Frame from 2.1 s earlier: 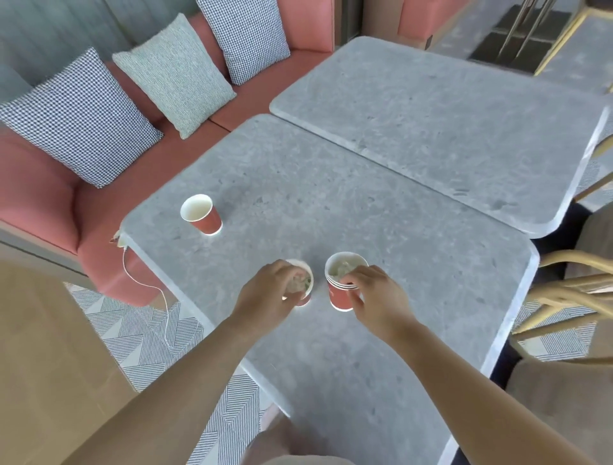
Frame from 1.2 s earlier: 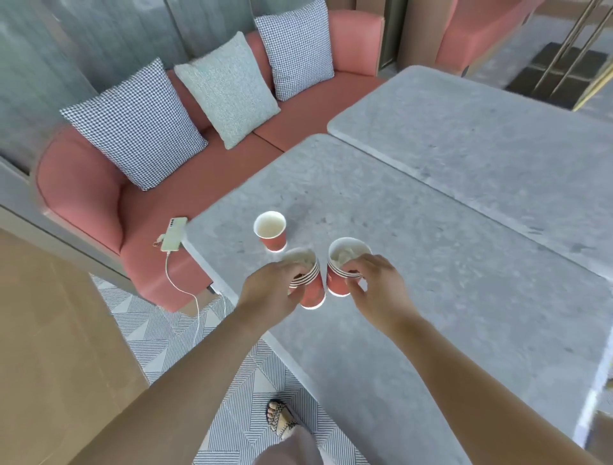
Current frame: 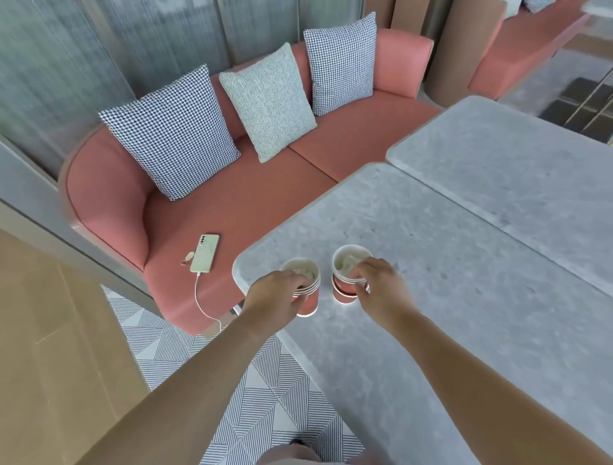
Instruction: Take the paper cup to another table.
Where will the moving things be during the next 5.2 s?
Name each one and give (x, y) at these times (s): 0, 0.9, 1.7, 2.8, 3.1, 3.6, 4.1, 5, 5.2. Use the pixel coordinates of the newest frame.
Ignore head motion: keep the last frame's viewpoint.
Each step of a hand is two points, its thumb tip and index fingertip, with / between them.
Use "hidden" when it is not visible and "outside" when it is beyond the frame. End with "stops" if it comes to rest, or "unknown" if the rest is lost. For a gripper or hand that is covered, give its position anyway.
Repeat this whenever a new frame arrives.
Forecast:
stack of red paper cups: (304, 287) (307, 294) (346, 395) outside outside hidden hidden hidden hidden
stack of red paper cups: (349, 269) (346, 282) (384, 375) outside outside hidden hidden hidden hidden
red paper cup: (344, 293) (341, 302) (382, 400) outside outside hidden hidden hidden hidden
left hand: (305, 292)/(310, 281) (303, 298)/(315, 283) (340, 400)/(350, 371) outside unknown
right hand: (362, 284)/(352, 274) (353, 296)/(342, 280) (395, 390)/(376, 371) outside outside unknown

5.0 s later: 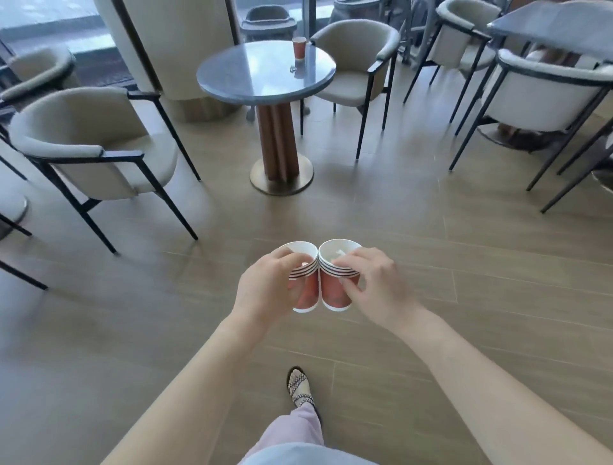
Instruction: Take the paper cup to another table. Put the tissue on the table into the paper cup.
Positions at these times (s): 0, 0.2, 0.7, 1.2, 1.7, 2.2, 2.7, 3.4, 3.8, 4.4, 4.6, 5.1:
stack of red paper cups: (304, 277) (256, 171) (190, 82) (213, 18) outside outside (258, 0) outside outside stops
stack of red paper cups: (337, 269) (303, 210) (242, 143) (246, 75) (246, 53) (259, 41) (279, 47) (286, 48) (287, 65) stops
red paper cup: (335, 293) (301, 233) (242, 162) (245, 90) (245, 65) (255, 50) (277, 55) hidden hidden hidden hidden hidden
small crumpled white tissue: (293, 69) (293, 69) (293, 69) (293, 69) (293, 69) (293, 69) (293, 69) hidden hidden (293, 60) (285, 37) (284, 47)
left hand: (296, 278)/(313, 264) (266, 218)/(279, 205) (217, 153)/(223, 142) (225, 87)/(231, 79) (229, 63)/(234, 55) (241, 51)/(246, 48) (264, 56)/(267, 55) (277, 54)/(274, 52) (281, 46)/(279, 46) (279, 48)/(280, 50) (279, 48)/(279, 49) (276, 49)/(274, 50)
right hand: (348, 281)/(335, 267) (313, 220)/(303, 208) (253, 155)/(244, 146) (253, 87)/(248, 80) (250, 64)/(249, 58) (261, 51)/(261, 48) (282, 53)/(282, 53) (288, 47)/(287, 47) (294, 60)/(291, 59) (293, 60)/(294, 62) (287, 39)/(287, 38) (287, 47)/(282, 47)

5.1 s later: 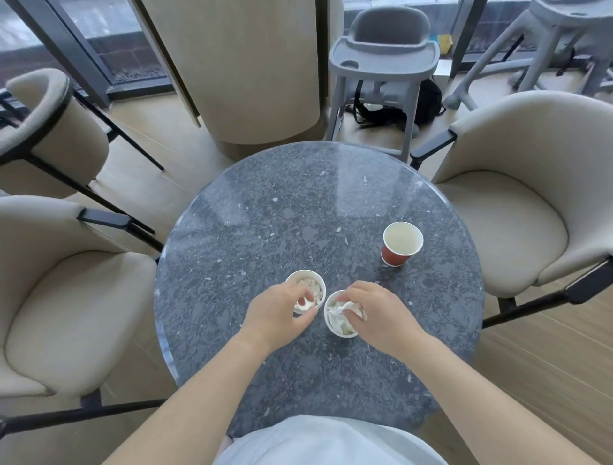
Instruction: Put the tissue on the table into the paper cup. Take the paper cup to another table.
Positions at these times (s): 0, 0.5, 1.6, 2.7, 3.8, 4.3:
stack of red paper cups: (306, 290) (313, 298) (351, 257) (288, 328) outside hidden
stack of red paper cups: (342, 314) (347, 310) (406, 235) (363, 296) outside outside
red paper cup: (400, 244) (400, 244) (400, 244) (354, 320) outside outside
left hand: (316, 307)/(311, 300) (308, 304)/(316, 298) (329, 275)/(338, 262) (313, 300)/(328, 282) outside outside
right hand: (347, 308)/(335, 300) (353, 329)/(346, 320) (416, 251)/(408, 248) (369, 315)/(360, 299) outside outside

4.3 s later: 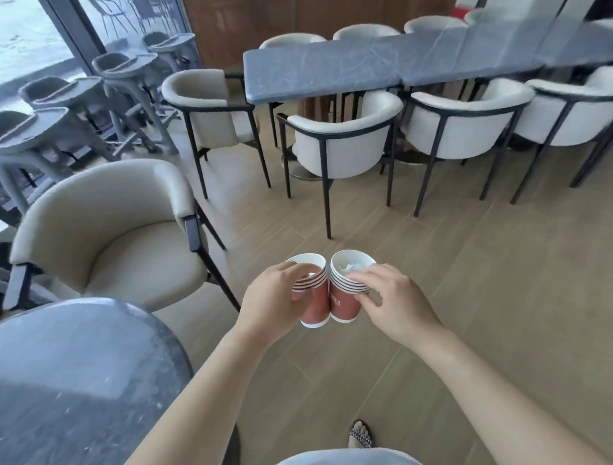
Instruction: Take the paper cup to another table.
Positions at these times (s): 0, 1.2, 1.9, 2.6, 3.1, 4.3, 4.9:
stack of red paper cups: (311, 290) (409, 147) (454, 118) (574, 89) outside outside outside
stack of red paper cups: (349, 281) (438, 151) (479, 123) (598, 98) outside outside outside
red paper cup: (345, 306) (434, 148) (472, 109) (600, 78) outside outside outside
left hand: (302, 292)/(320, 270) (408, 143)/(417, 137) (461, 114)/(462, 113) (580, 87)/(584, 85) outside outside outside
right hand: (362, 296)/(346, 277) (443, 157)/(440, 142) (482, 128)/(483, 116) (600, 104)/(605, 92) outside outside outside

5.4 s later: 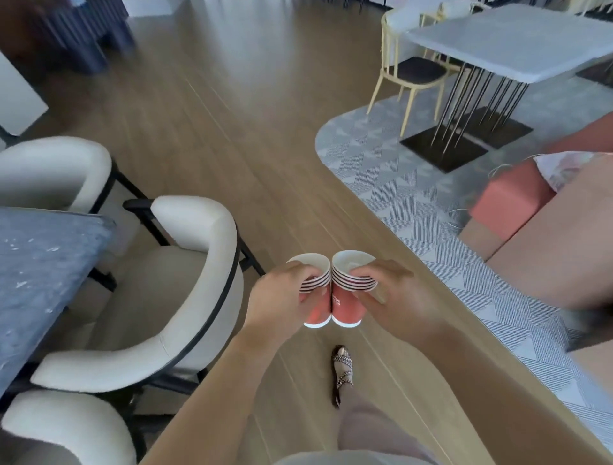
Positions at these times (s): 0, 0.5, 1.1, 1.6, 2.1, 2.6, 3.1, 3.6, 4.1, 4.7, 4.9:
stack of red paper cups: (314, 290) (303, 163) (264, 83) (246, 56) (231, 25) (205, 14) (192, 6) outside outside outside outside
stack of red paper cups: (351, 284) (326, 156) (282, 75) (260, 51) (243, 25) (216, 11) outside outside outside outside outside
red paper cup: (347, 309) (326, 172) (282, 85) (260, 59) (245, 31) (217, 16) (202, 4) outside outside outside outside
left hand: (323, 287)/(322, 277) (306, 161)/(305, 155) (265, 83)/(264, 79) (246, 54)/(247, 51) (231, 26)/(230, 21) (206, 11)/(206, 15) (193, 6)/(193, 4) outside outside outside outside
right hand: (361, 291)/(353, 274) (332, 161)/(325, 151) (287, 80)/(282, 70) (263, 54)/(259, 46) (247, 27)/(242, 23) (219, 14)/(215, 9) (205, 1)/outside outside outside outside outside

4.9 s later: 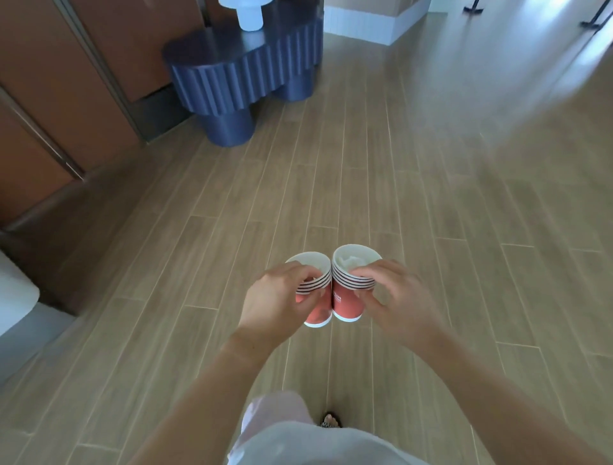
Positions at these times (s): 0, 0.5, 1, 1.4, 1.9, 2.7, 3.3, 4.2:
stack of red paper cups: (314, 290) (272, 148) (272, 80) (280, 47) (273, 25) outside outside (202, 27)
stack of red paper cups: (351, 279) (296, 140) (292, 75) (295, 37) (286, 17) outside outside (211, 24)
red paper cup: (348, 305) (294, 155) (290, 85) (294, 46) (286, 24) outside (238, 1) (213, 27)
left hand: (320, 292)/(321, 282) (273, 148)/(275, 141) (272, 80)/(272, 75) (281, 46)/(281, 43) (274, 23)/(274, 22) outside outside (204, 28)/(205, 29)
right hand: (362, 289)/(352, 273) (304, 148)/(296, 134) (298, 79)/(293, 69) (301, 42)/(297, 33) (289, 20)/(285, 14) outside (241, 0)/outside (217, 26)/(215, 25)

